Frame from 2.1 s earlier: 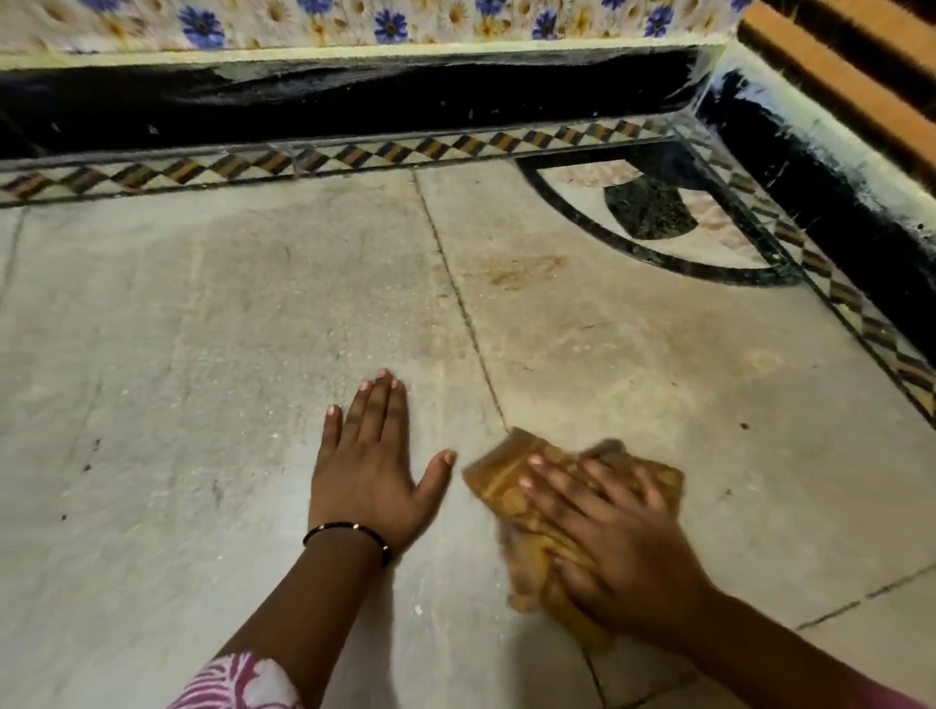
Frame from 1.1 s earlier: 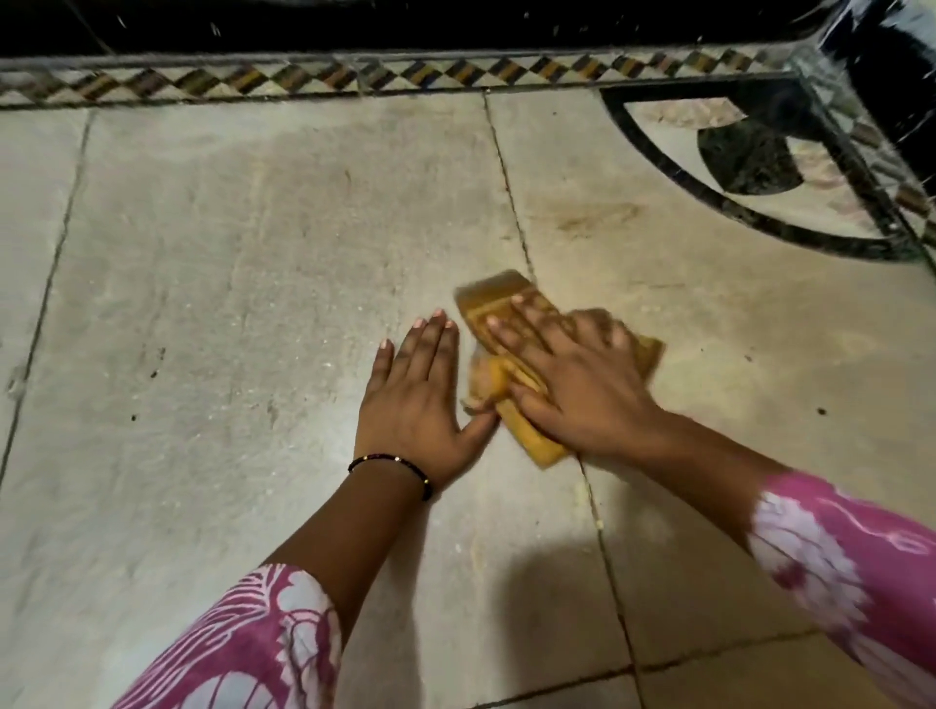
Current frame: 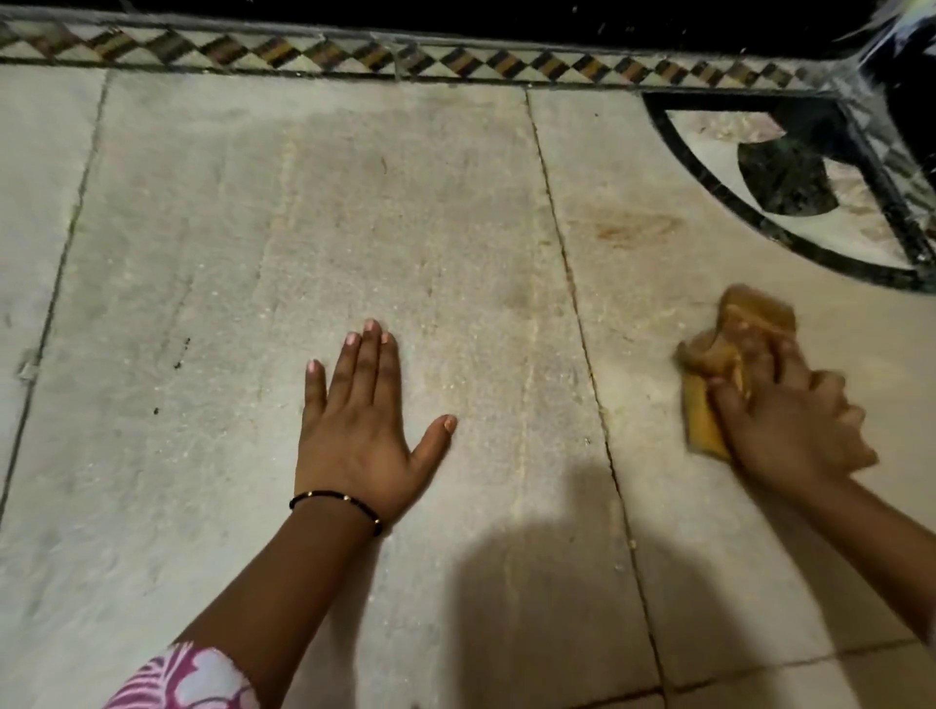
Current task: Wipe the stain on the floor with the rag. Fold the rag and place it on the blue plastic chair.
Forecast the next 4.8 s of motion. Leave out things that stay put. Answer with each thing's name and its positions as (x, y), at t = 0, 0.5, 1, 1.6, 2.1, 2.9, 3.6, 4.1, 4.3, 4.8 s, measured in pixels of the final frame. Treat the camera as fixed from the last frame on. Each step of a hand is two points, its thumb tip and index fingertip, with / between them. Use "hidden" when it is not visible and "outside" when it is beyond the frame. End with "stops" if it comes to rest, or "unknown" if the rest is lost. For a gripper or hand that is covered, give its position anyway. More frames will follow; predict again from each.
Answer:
mustard-yellow patterned rag: (753, 377) outside hidden hidden hidden hidden hidden hidden hidden hidden
left hand: (445, 407)/(381, 330) (311, 465)/(279, 365) unknown
right hand: (716, 366)/(766, 323) outside/(621, 705) unknown

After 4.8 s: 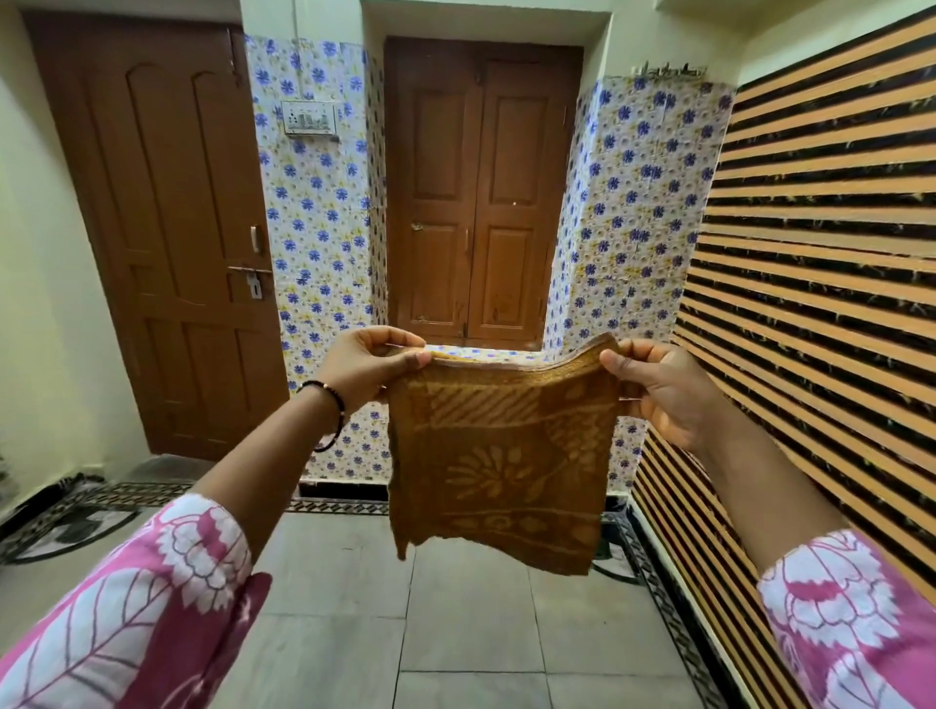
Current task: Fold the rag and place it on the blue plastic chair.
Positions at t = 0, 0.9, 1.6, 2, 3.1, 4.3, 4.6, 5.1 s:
mustard-yellow patterned rag: (500, 456) (544, 461) (516, 477) (538, 520) (539, 462) (497, 470) (512, 483) (598, 614)
left hand: (430, 353)/(423, 347) (455, 382)/(455, 386) (444, 314)/(454, 357) (476, 480)/(483, 461) (433, 397)/(444, 411) (478, 402)/(489, 400) (484, 467)/(464, 420) (571, 609)/(584, 535)
right hand: (600, 355)/(600, 359) (633, 346)/(637, 341) (572, 465)/(540, 470) (587, 494)/(578, 484) (652, 418)/(649, 421) (526, 473)/(515, 462) (542, 454)/(529, 454) (635, 650)/(633, 591)

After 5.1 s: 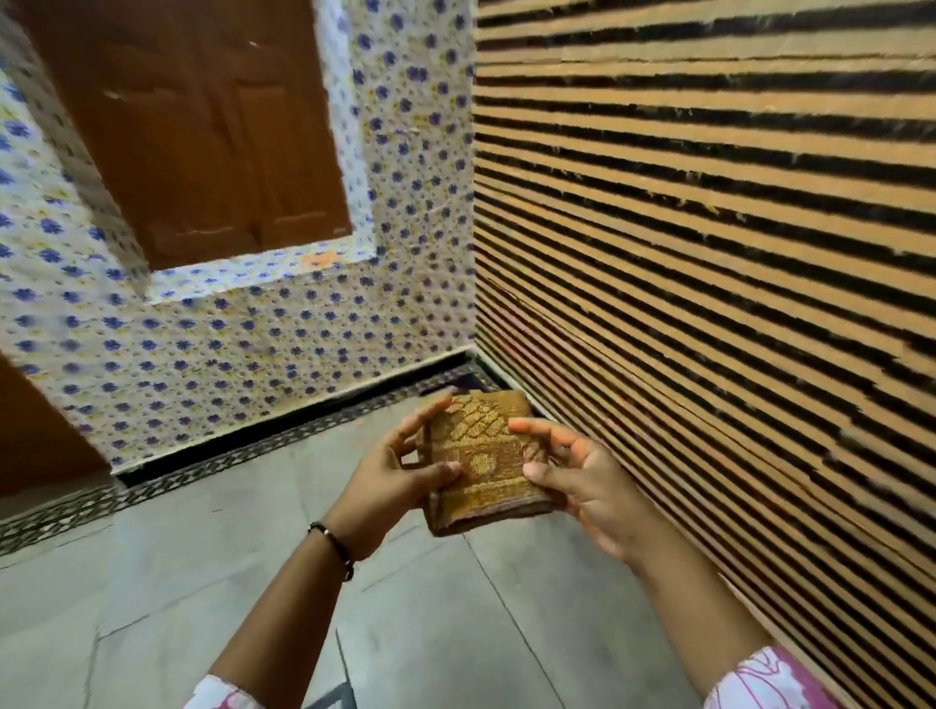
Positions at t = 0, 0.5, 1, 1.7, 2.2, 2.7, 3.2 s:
mustard-yellow patterned rag: (484, 460) outside hidden hidden outside outside outside
left hand: (460, 468)/(453, 399) outside/(921, 632) unknown
right hand: (521, 473)/(507, 427) outside unknown

